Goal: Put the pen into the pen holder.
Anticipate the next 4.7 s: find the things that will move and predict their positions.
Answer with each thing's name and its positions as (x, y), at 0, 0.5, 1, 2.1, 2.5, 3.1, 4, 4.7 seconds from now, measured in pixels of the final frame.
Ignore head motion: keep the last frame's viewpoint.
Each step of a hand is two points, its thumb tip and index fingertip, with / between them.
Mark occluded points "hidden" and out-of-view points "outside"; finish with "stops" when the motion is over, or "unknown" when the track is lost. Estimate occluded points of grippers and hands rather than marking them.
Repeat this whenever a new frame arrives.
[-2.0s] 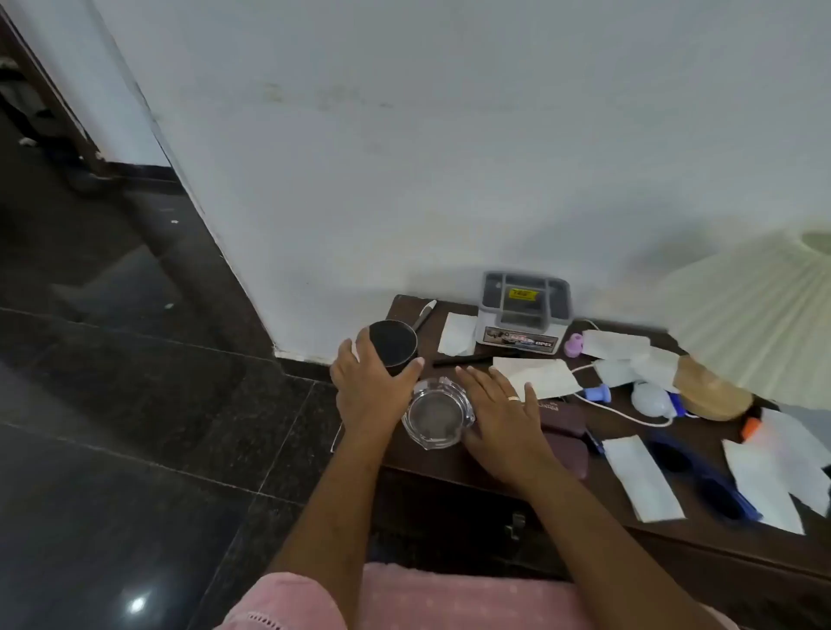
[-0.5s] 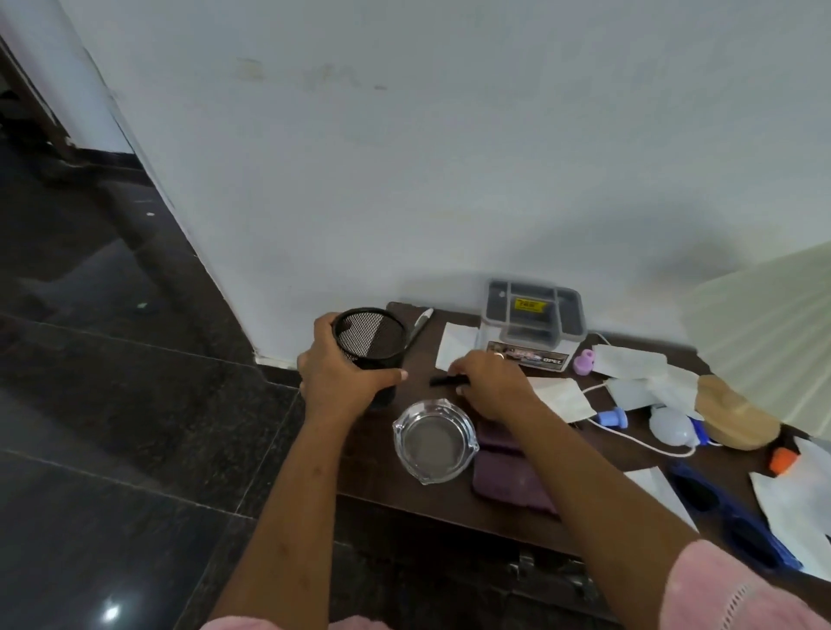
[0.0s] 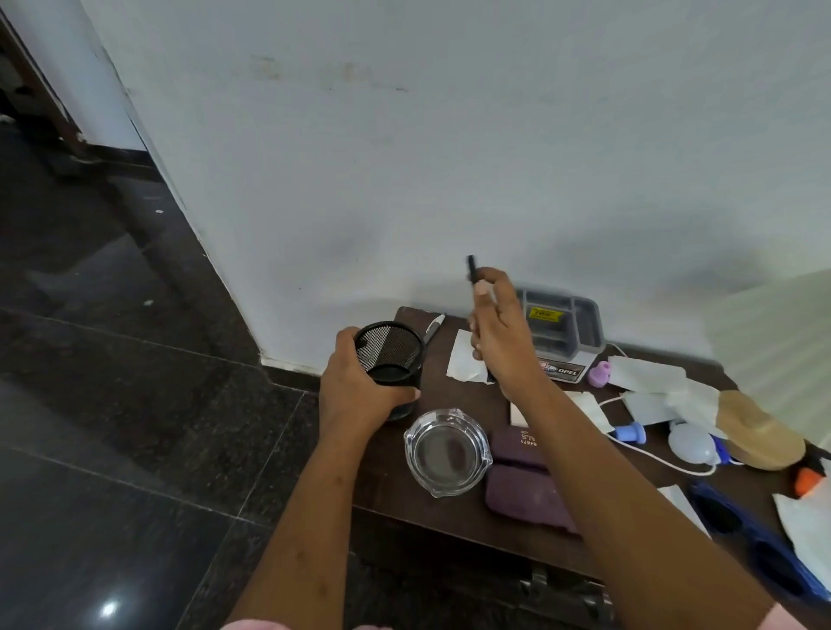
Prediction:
black mesh pen holder: (390, 361) (400, 356) (379, 353) (435, 350) (535, 382) (570, 396) (522, 402) (512, 371)
black pen: (474, 277) (418, 367) (751, 485) stops
grey and white pen: (430, 331) (430, 331) (432, 324) (474, 351) (771, 472) stops
dark pen with blue cap: (631, 496) (631, 496) (631, 496) (631, 496) (631, 496) (638, 438) (742, 439) (742, 439)
left hand: (419, 390)/(364, 332) (421, 394)/(378, 324) (402, 387)/(352, 322) (451, 398)/(419, 313) (557, 442)/(519, 342) (589, 457)/(559, 352) (555, 461)/(507, 362) (540, 422)/(494, 335)
right hand: (477, 283)/(466, 279) (434, 368)/(414, 365) (419, 353)/(426, 341) (492, 309)/(477, 309) (656, 502)/(654, 485) (653, 444)/(659, 444) (686, 391)/(651, 386) (591, 428)/(556, 394)

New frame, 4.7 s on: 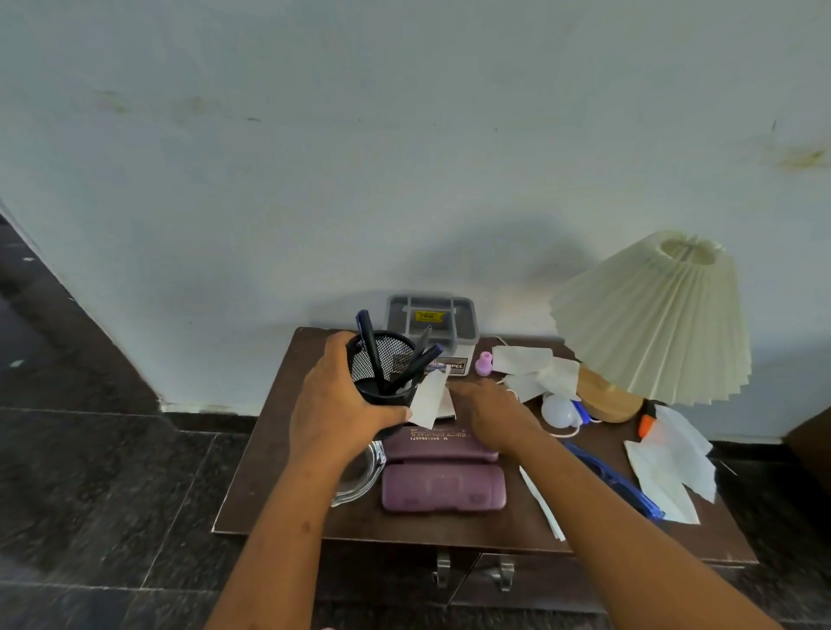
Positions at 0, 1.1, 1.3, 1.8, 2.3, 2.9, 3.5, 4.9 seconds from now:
black mesh pen holder: (383, 369) (532, 413) (530, 414) (526, 414) (536, 425) (519, 449) (482, 394) (316, 371)
orange and black highlighter: (645, 423) (645, 423) (645, 423) (646, 409) (600, 414) (528, 421) (312, 339) (312, 339)
white tissue: (684, 451) (682, 464) (635, 471) (621, 451) stops
left hand: (412, 412)/(364, 338) (555, 469)/(518, 365) (551, 469)/(515, 365) (546, 468)/(512, 363) (553, 482)/(528, 377) (553, 503)/(532, 399) (508, 452)/(475, 356) (352, 388)/(290, 355)
right hand: (475, 413)/(446, 388) (663, 461)/(673, 449) (620, 470)/(622, 455) (640, 408)/(648, 416) (654, 415)/(659, 417) (535, 422)/(522, 414) (589, 346)/(574, 329) (483, 405)/(463, 388)

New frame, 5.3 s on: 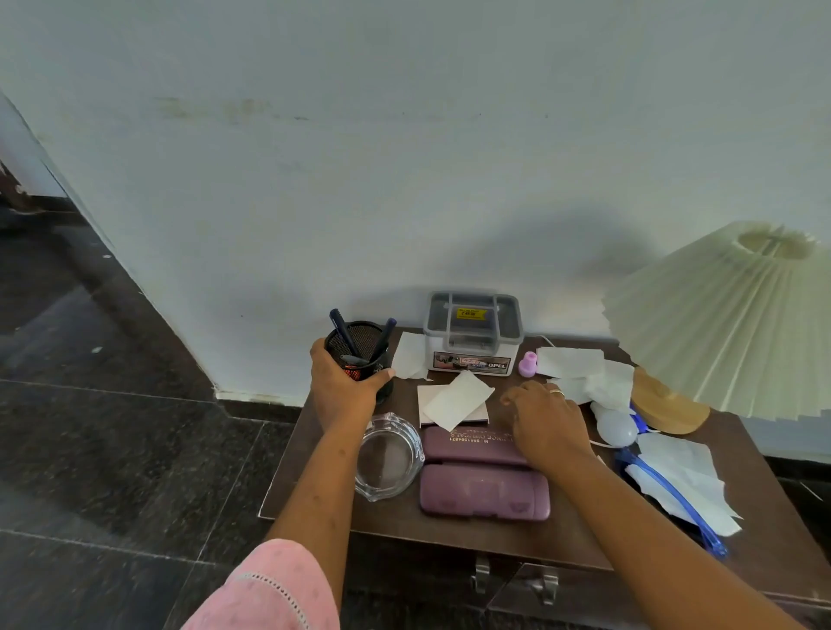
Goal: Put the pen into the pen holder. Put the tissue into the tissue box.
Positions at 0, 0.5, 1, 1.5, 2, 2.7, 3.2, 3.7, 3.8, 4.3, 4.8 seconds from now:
black mesh pen holder: (360, 355) (352, 329) stops
white tissue: (458, 400) (458, 400) (458, 400) (463, 392) (549, 473) (583, 483) (573, 504) (541, 444) (539, 441) (557, 449) (557, 452)
white tissue: (679, 465) (679, 465) (679, 465) (679, 465) (678, 465) (676, 465) (585, 436) hidden hidden hidden hidden
white tissue: (688, 500) (688, 500) (688, 500) (688, 500) (688, 500) (688, 500) (688, 500) (688, 500) (686, 497) (678, 482) (676, 493)
left hand: (394, 369)/(336, 337) (367, 348)/(335, 311) (364, 351)/(330, 301) (451, 391)/(440, 349) (564, 466)/(559, 444) (590, 464)/(577, 442) (562, 456)/(572, 451) (545, 436)/(529, 418) (544, 435)/(525, 417) (561, 437)/(536, 415) (561, 437)/(534, 414)
right hand: (517, 409)/(502, 393) (498, 399)/(483, 384) (476, 393)/(459, 366) (486, 393)/(462, 388) (644, 444)/(613, 422) (694, 446)/(693, 444) (606, 440)/(591, 428) (568, 432)/(567, 415) (581, 431)/(573, 418) (686, 495)/(704, 500) (669, 489)/(684, 481)

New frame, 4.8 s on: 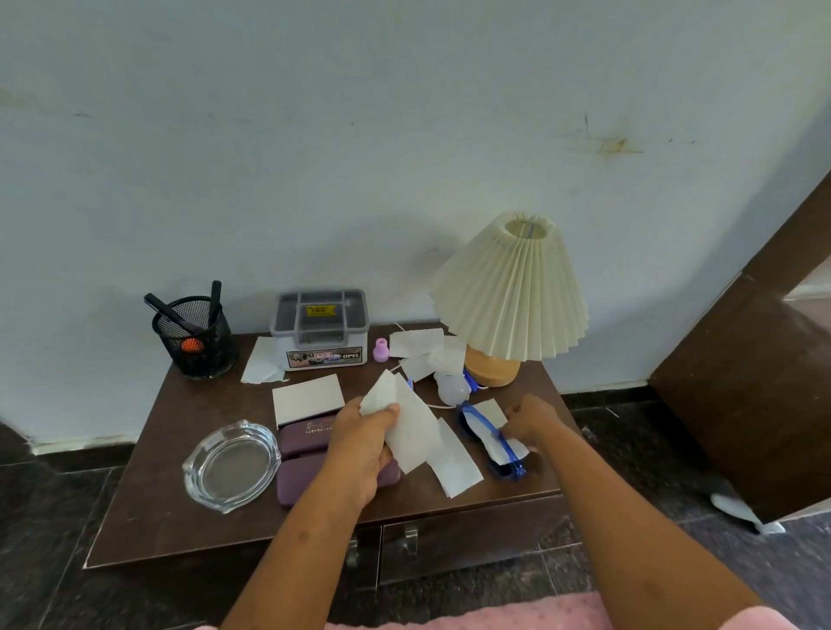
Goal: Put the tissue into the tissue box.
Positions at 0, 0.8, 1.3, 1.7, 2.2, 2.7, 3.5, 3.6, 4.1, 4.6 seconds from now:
white tissue: (400, 421) (387, 410) (386, 412) (370, 408) (384, 413) (375, 408) (366, 409) (363, 405) (347, 397) (336, 392)
white tissue: (497, 433) (388, 407) hidden hidden hidden hidden hidden hidden hidden hidden
white tissue: (453, 461) (453, 461) (448, 459) (430, 416) (381, 414) hidden hidden hidden hidden hidden
white tissue: (448, 355) (448, 355) (448, 355) (448, 355) (448, 355) (448, 345) (368, 323) (349, 332) (341, 378) hidden
left hand: (397, 407)/(379, 392) (355, 381)/(370, 384) (373, 400)/(359, 387) (372, 385)/(350, 378) (346, 365)/(372, 383) (367, 393)/(350, 383) (343, 393)/(343, 385) (335, 390)/(339, 381) (309, 370)/(333, 363) (320, 383)/(316, 369)
right hand: (496, 431)/(508, 422) (390, 384)/(396, 373) (441, 449)/(455, 430) (430, 412)/(429, 406) (378, 396)/(382, 379) (436, 372)/(430, 345) (383, 336)/(379, 330) (370, 358)/(365, 349) (357, 393)/(344, 365) (378, 355)/(390, 384)

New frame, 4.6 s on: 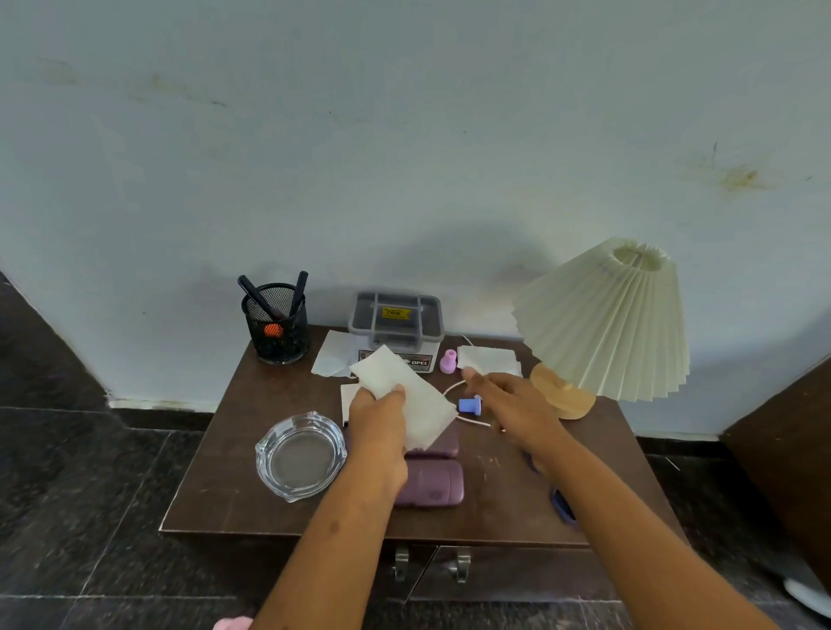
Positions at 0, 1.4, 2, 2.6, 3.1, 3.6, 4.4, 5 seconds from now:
white tissue: (408, 399) (420, 404) (401, 398) (405, 392) (322, 377) (287, 372) (367, 381) (394, 382)
white tissue: (487, 360) (493, 379) (452, 351) (404, 387) hidden hidden hidden hidden
white tissue: (335, 353) (335, 353) (335, 353) (335, 353) (335, 353) (332, 343) (441, 388) (394, 382)
left hand: (398, 388)/(394, 373) (411, 394)/(404, 375) (383, 373)/(390, 370) (361, 351)/(398, 361) (329, 379)/(307, 365) (288, 369)/(265, 358) (358, 369)/(363, 348) (399, 367)/(398, 349)
right hand: (462, 369)/(466, 400) (499, 405)/(487, 408) (458, 339)/(452, 329) (423, 345)/(416, 323) (387, 362)/(378, 355) (325, 397)/(323, 364) (406, 351)/(396, 350) (415, 325)/(401, 299)

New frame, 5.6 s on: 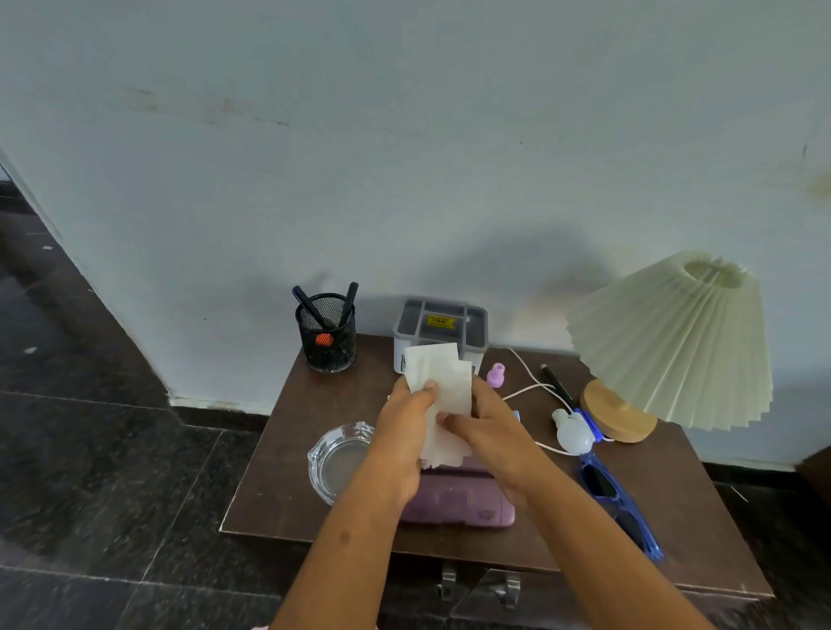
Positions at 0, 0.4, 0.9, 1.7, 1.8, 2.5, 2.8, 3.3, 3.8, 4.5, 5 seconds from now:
black mesh pen holder: (327, 333) (327, 333) (327, 333) (327, 333) (327, 333) (327, 333) (327, 333) (327, 333) (327, 333) (329, 326) (346, 319)
white tissue: (440, 401) (450, 301) (439, 300) (448, 302) (450, 302) (448, 316) stops
left hand: (431, 382)/(436, 366) (445, 305)/(445, 282) (435, 298)/(431, 270) (420, 308)/(432, 276) (421, 311)/(433, 277) (446, 301)/(451, 280) (447, 304)/(451, 286) (422, 309)/(397, 278) (419, 325)/(403, 304) (304, 329)/(323, 320) (325, 322)/(329, 328)
right hand: (439, 413)/(435, 378) (458, 326)/(443, 296) (448, 318)/(449, 302) (451, 319)/(457, 312) (450, 314)/(455, 308) (459, 316)/(456, 297) (463, 314)/(459, 284) (467, 316)/(482, 289) (470, 323)/(475, 309) (344, 353)/(343, 308) (363, 364)/(371, 320)

